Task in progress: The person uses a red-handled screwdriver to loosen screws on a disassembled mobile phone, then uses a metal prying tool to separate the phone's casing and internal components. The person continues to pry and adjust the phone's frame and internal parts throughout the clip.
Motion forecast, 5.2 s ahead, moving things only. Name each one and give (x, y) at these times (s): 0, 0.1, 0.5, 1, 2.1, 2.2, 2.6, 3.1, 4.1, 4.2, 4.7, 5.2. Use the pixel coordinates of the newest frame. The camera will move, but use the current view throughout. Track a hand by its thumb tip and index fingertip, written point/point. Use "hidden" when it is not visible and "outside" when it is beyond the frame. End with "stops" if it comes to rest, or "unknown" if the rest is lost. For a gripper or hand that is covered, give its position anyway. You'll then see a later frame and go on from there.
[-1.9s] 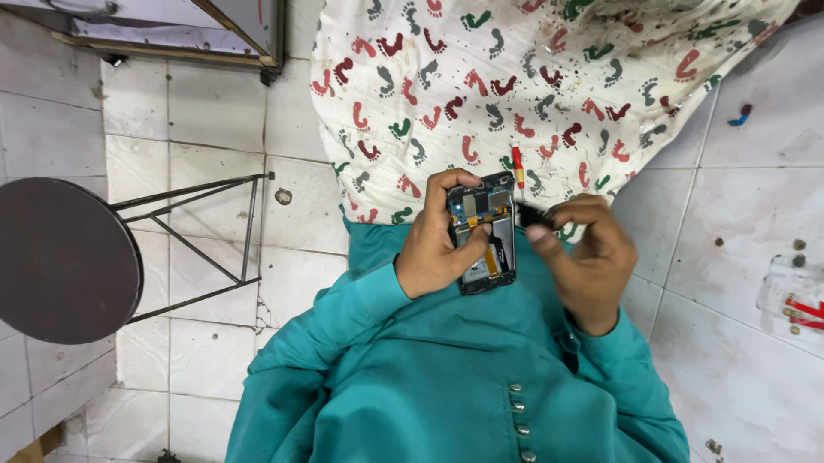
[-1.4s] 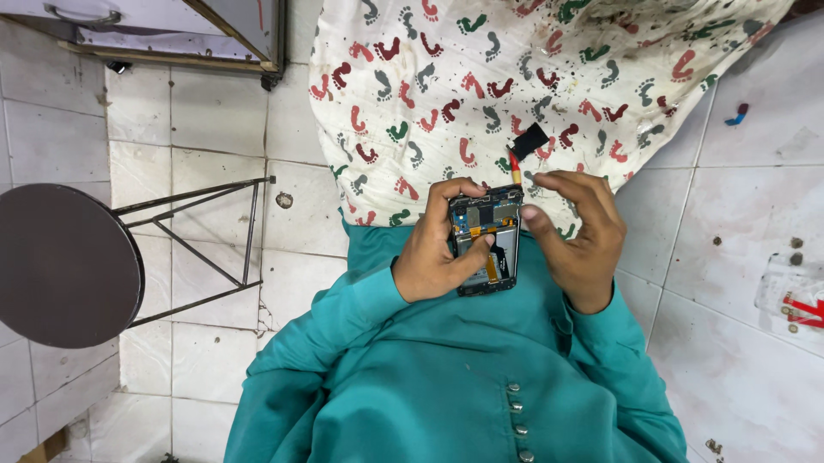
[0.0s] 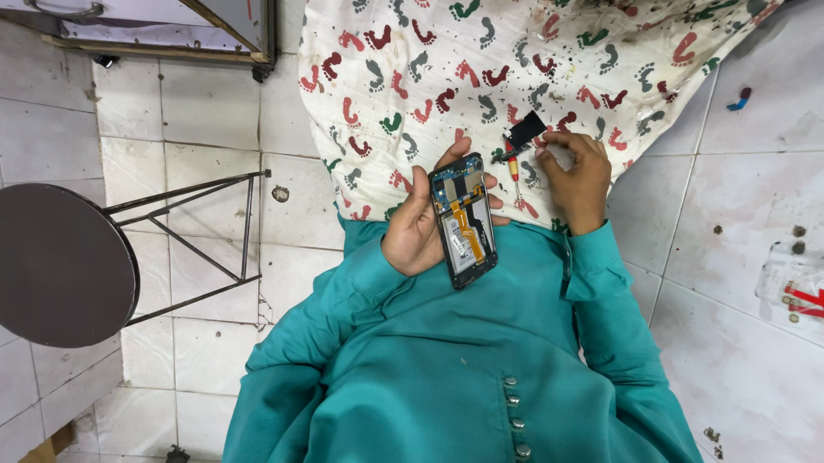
disassembled mobile phone: (463, 220) (457, 218) (449, 213) (461, 221) (464, 221) (463, 220) (457, 215) (455, 215) (458, 216) (458, 215) (456, 209) (466, 214)
left hand: (410, 168)/(467, 140) (411, 176)/(458, 133) (432, 222)/(446, 149) (457, 259)/(472, 174) (464, 265)/(480, 170) (464, 262)/(476, 167) (453, 243)/(464, 154) (456, 246)/(464, 159) (462, 247)/(469, 166) (462, 245)/(466, 165) (467, 234)/(463, 160) (481, 238)/(474, 168)
right hand: (544, 149)/(549, 135) (539, 154)/(544, 143) (467, 246)/(493, 222) (472, 264)/(496, 240) (474, 267)/(494, 260) (475, 266)/(495, 259) (477, 258)/(490, 226) (468, 256)/(474, 243) (469, 254)/(479, 244) (467, 251)/(484, 237) (472, 243)/(475, 241) (480, 250)/(486, 235)

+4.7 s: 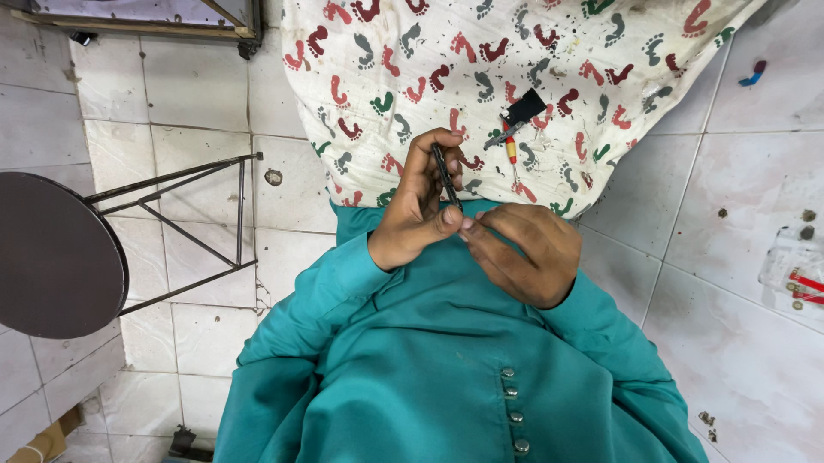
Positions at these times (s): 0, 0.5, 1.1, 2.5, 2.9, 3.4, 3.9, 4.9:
disassembled mobile phone: (449, 192) (460, 197) (465, 200) (462, 197) (460, 195) (460, 195) (464, 199) (440, 200)
left hand: (461, 219)/(457, 138) (475, 222)/(469, 146) (482, 216)/(480, 155) (482, 205)/(477, 145) (476, 195)/(475, 143) (475, 194)/(473, 143) (482, 205)/(476, 147) (413, 147)/(475, 121)
right hand: (466, 228)/(469, 227) (475, 236)/(481, 219) (484, 240)/(485, 221) (512, 233)/(516, 222) (484, 233)/(484, 198) (479, 225)/(481, 212) (489, 228)/(489, 223) (528, 147)/(529, 134)

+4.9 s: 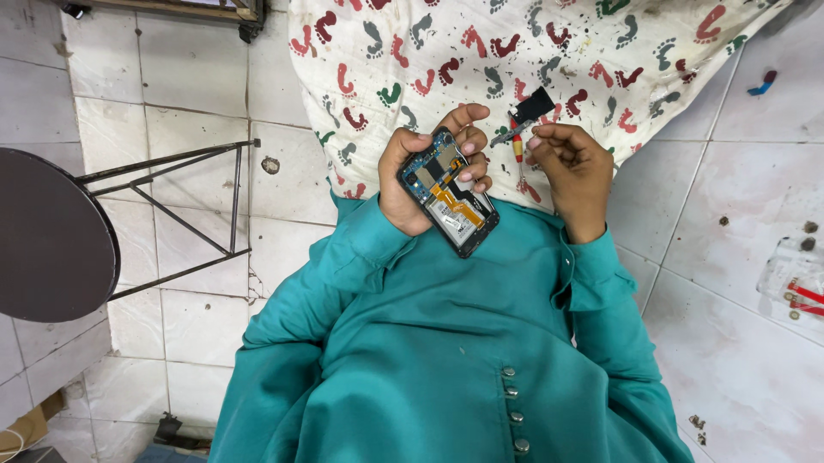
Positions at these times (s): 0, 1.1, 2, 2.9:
disassembled mobile phone: (448, 193) (490, 207) (446, 165) (402, 123)
left hand: (422, 137)/(486, 113) (457, 86)/(499, 121) (427, 85)/(451, 85) (389, 64)/(423, 71)
right hand: (537, 142)/(538, 129) (459, 309)/(503, 243) outside outside

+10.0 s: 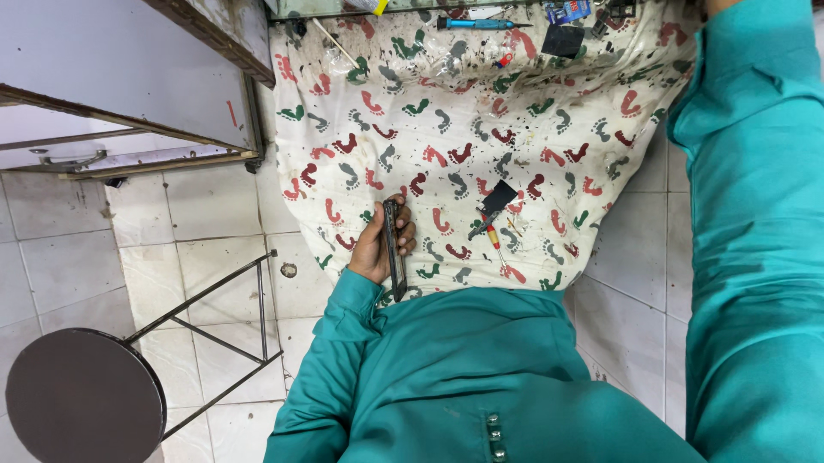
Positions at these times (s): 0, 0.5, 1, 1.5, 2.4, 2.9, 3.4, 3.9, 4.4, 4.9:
disassembled mobile phone: (394, 250) (394, 252) (429, 276) (439, 304) (443, 309) (438, 305) (439, 295) (442, 289) (437, 287) (412, 289)
long metal prying tool: hidden hidden (495, 347) (575, 366) (543, 337) (538, 337) (533, 313) (536, 306) (531, 316) (496, 305)
left hand: (374, 203)/(401, 204) (376, 207)/(400, 204) (420, 218)/(438, 215) (437, 240)/(456, 233) (448, 242)/(466, 238) (445, 241)/(460, 239) (441, 230)/(456, 228) (439, 226)/(457, 221) (433, 226)/(450, 218) (399, 227)/(415, 216)

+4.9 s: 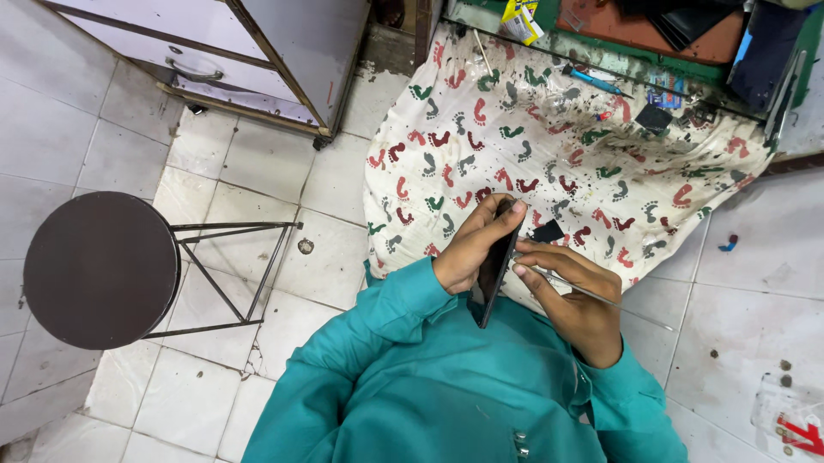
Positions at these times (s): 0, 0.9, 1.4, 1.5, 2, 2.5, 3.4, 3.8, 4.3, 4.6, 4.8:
disassembled mobile phone: (496, 266) (457, 247) (452, 244) (453, 244) (451, 240) (479, 254) (528, 300) (531, 301) (522, 299) (520, 297) (516, 288)
long metal prying tool: (592, 295) hidden hidden hidden outside (580, 226) (643, 345) (643, 361) (638, 361) (637, 360) (626, 349)
left hand: (516, 205)/(523, 207) (460, 191)/(469, 192) (454, 188)/(471, 192) (453, 187)/(471, 192) (452, 186)/(466, 198) (484, 195)/(487, 215) (565, 242)/(569, 246) (567, 245)/(571, 241) (559, 242)/(563, 245) (557, 239)/(563, 244) (549, 231)/(558, 239)

